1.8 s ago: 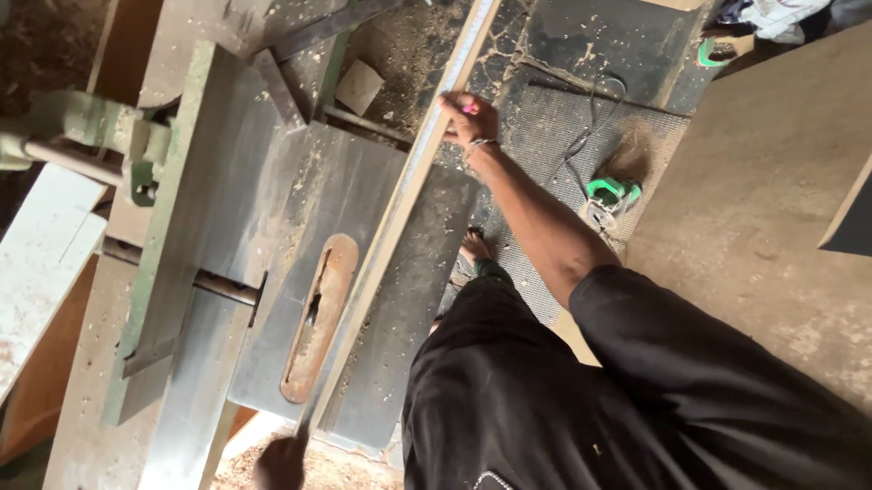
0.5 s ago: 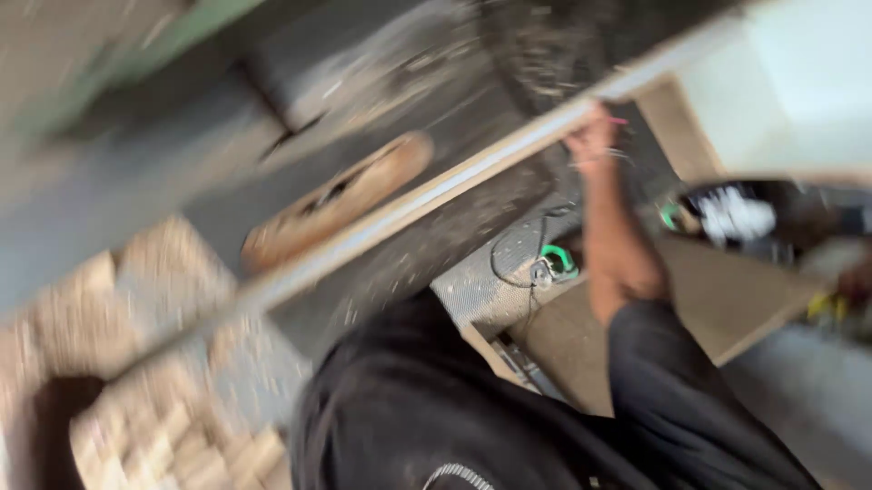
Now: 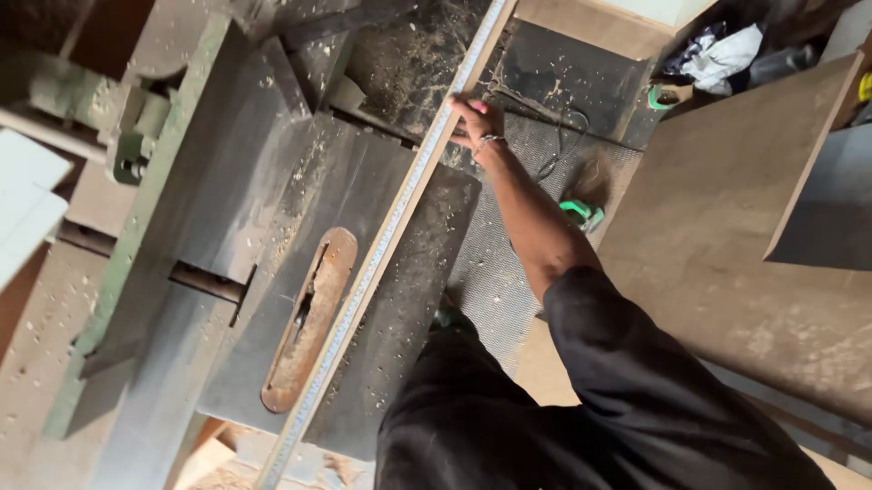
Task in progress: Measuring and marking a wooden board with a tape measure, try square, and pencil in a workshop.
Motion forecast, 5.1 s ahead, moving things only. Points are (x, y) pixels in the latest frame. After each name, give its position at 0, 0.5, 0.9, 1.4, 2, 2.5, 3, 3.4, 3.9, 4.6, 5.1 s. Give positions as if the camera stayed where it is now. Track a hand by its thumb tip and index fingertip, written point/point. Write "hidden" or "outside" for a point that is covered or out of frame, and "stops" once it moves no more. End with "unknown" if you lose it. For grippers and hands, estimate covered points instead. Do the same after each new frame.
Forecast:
long wooden board: (395, 238) (377, 245) (298, 392) (255, 465) (253, 485) outside outside outside outside outside outside
tape measure: (386, 234) (371, 262) (312, 372) (266, 454) (264, 477) outside outside outside outside outside outside
pink pencil: (480, 108) (476, 96) (443, 175) outside outside (226, 489) (229, 486) outside outside outside outside
left hand: (107, 420)/(82, 409) outside outside outside outside outside outside outside outside outside outside
right hand: (452, 100)/(454, 101) (470, 88)/(448, 89) (411, 172)/(419, 165) outside outside/(223, 481) outside/(234, 481) outside/(239, 480) outside outside outside outside

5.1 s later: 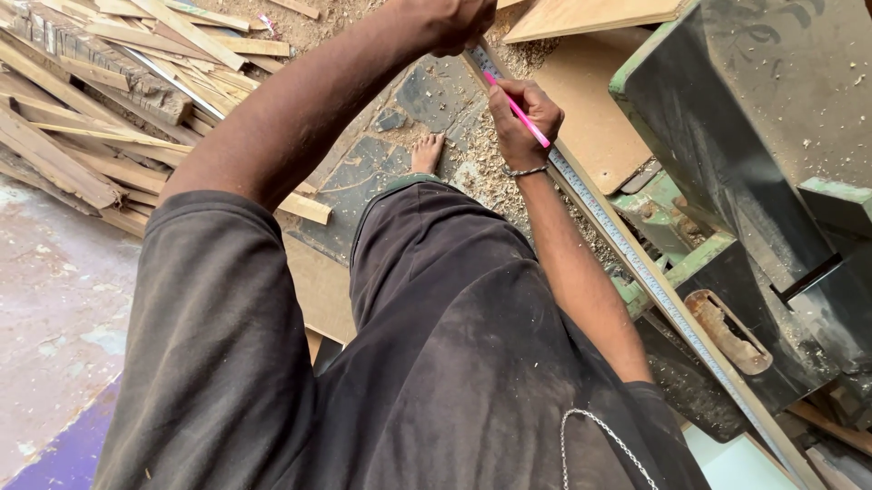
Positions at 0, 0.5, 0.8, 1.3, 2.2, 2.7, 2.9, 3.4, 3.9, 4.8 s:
long wooden board: (638, 250) (636, 252) (638, 255) (642, 260) (650, 268) (653, 270) (643, 269) (646, 264) (640, 256) (645, 267)
tape measure: (629, 255) (629, 257) (631, 259) (634, 262) (644, 276) (639, 275) (641, 270) (634, 278) (631, 274) (639, 282)
pink pencil: (518, 112) (515, 111) (518, 111) (530, 111) (564, 161) stops
left hand: (469, 35)/(457, 29) (460, 43)/(456, 31) (469, 43)/(456, 33) (465, 38)/(456, 34) (467, 28)/(454, 29) (473, 20)/(461, 21) (474, 30)/(480, 9) (502, 20)/(465, 16) (499, 37)/(452, 32) (468, 22)/(452, 29)
right hand: (496, 85)/(498, 84) (494, 87)/(495, 86) (495, 87)/(494, 88) (504, 87)/(502, 89) (535, 142)/(556, 139) stops

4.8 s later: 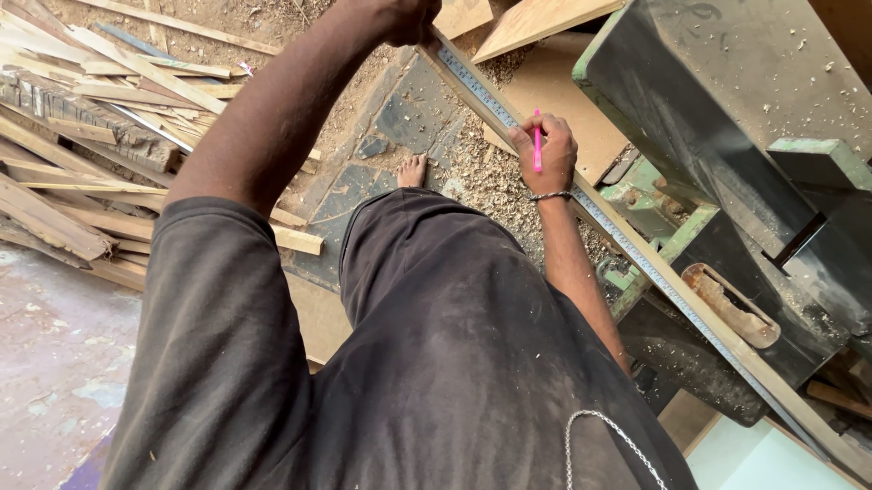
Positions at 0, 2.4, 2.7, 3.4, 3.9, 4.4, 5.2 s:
long wooden board: (635, 245) (604, 276) stops
tape measure: (628, 250) (508, 279) (516, 305) (727, 284) (735, 266) (793, 360) (769, 318)
pink pencil: (537, 142) (639, 409) (630, 420) (722, 423) (829, 390) (796, 393) outside
left hand: (431, 28)/(418, 36) (503, 297)/(498, 287) (523, 319)/(518, 299) (738, 326)/(750, 306) (758, 307)/(781, 280) (812, 403)/(860, 370) (800, 350)/(828, 328)
right hand: (507, 129)/(527, 130) (649, 402)/(643, 400) (644, 413)/(638, 406) (734, 411)/(726, 404) (836, 376)/(827, 371) (802, 383)/(796, 379) outside

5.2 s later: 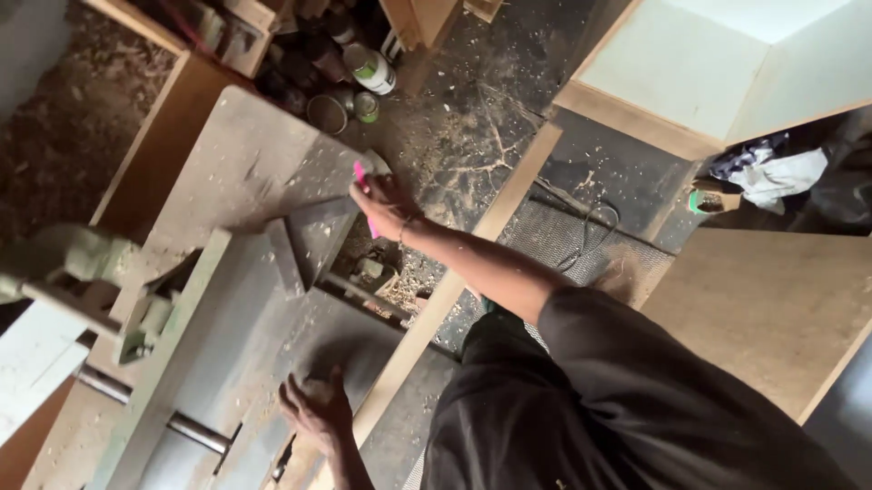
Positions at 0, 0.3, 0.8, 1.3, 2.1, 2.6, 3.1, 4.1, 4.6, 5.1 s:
long wooden board: (425, 327) (425, 327) (394, 342) (327, 470) outside outside outside outside outside outside
pink pencil: (365, 199) (366, 224) (391, 288) (388, 454) outside outside outside outside outside outside
metal try square: (307, 222) (311, 231) (322, 272) (318, 469) outside outside outside outside outside outside
left hand: (338, 370)/(291, 373) (401, 350)/(365, 345) (434, 341)/(395, 339) outside outside outside outside outside outside outside
right hand: (359, 202)/(355, 176) (361, 221)/(357, 210) (379, 277)/(392, 293) (376, 462)/(383, 462) outside outside outside outside outside outside

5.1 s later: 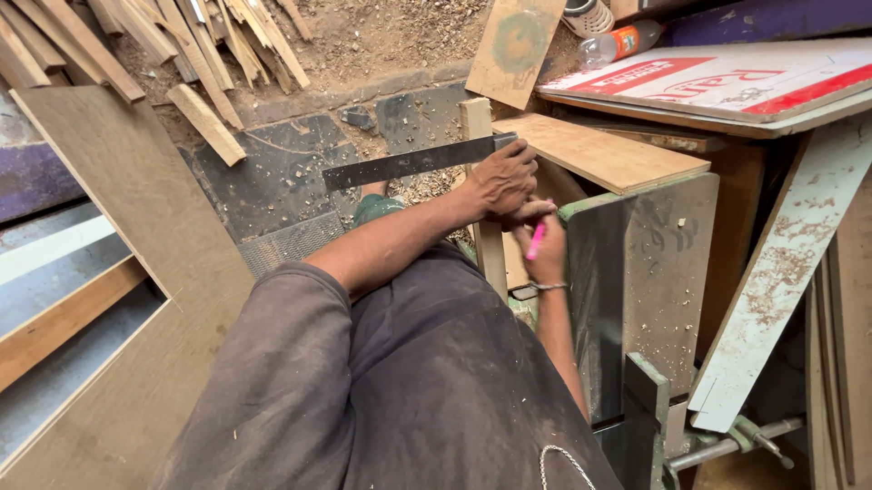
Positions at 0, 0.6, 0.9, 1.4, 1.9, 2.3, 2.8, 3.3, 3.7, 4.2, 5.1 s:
long wooden board: (492, 261) (493, 260) (493, 259) (492, 259) (490, 259) (491, 258) (504, 270) (498, 232) (522, 310) (564, 323) (600, 269)
pink pencil: (538, 235) (569, 143) (539, 138) (528, 134) (544, 130) (547, 126) (582, 253) (616, 234) (536, 189) (529, 201) (530, 225)
metal try square: (429, 159) (431, 156) (430, 155) (429, 157) (428, 157) (430, 155) (488, 182) (665, 206) (557, 172) (537, 153) (509, 127)
left hand: (550, 208)/(515, 188) (519, 233)/(520, 179) (521, 229)/(522, 183) (518, 230)/(518, 185) (519, 234)/(510, 182) (521, 233)/(514, 182) (580, 273)/(570, 242) (654, 398)/(733, 365) (561, 247)/(590, 227) (541, 204)/(554, 184) (524, 197)/(515, 184)
right hand: (520, 219)/(529, 198) (556, 131)/(561, 138) (524, 129)/(522, 133) (509, 127)/(514, 132) (520, 121)/(529, 128) (524, 121)/(531, 125) (607, 228)/(562, 211) (573, 320)/(589, 303) (515, 227)/(524, 223) (509, 210)/(519, 203) (514, 231)/(514, 217)

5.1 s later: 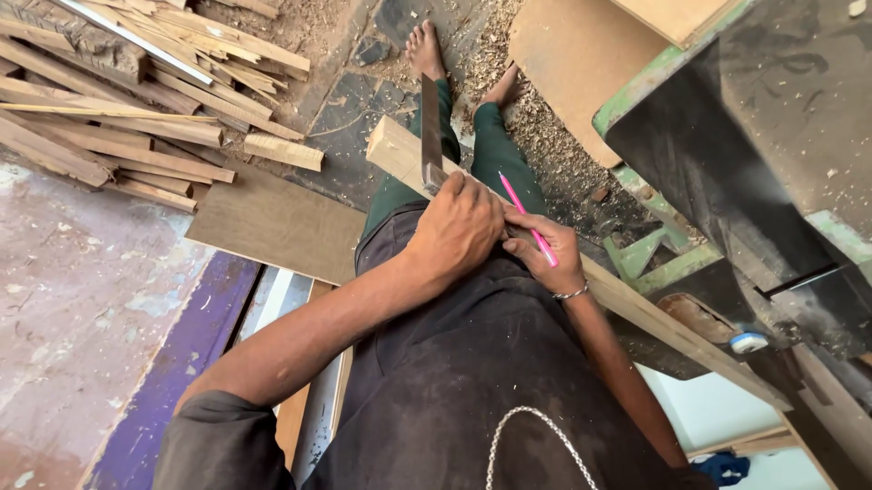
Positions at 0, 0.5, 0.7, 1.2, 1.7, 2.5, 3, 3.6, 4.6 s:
long wooden board: (606, 289) (607, 292) (566, 266) (536, 248) (534, 246) (553, 266) (539, 260) (512, 222) (520, 205)
pink pencil: (527, 219) (525, 218) (555, 166) (466, 119) (467, 118) (483, 133) (543, 161) (591, 164) (558, 211)
metal try square: (431, 143) (430, 142) (429, 146) (428, 144) (429, 140) (432, 143) (458, 135) (452, 334) (466, 139)
left hand: (489, 220)/(474, 205) (491, 222)/(469, 207) (491, 218)/(468, 209) (496, 224)/(470, 221) (489, 218)/(468, 222) (495, 216)/(469, 221) (515, 217)/(501, 204) (549, 402)/(525, 383) (496, 217)/(469, 180)
right hand: (505, 246)/(507, 215) (511, 238)/(505, 214) (550, 173)/(532, 147) (447, 116)/(447, 130) (449, 114)/(445, 130) (465, 124)/(461, 144) (536, 154)/(522, 146) (595, 163)/(575, 141) (518, 203)/(545, 201)

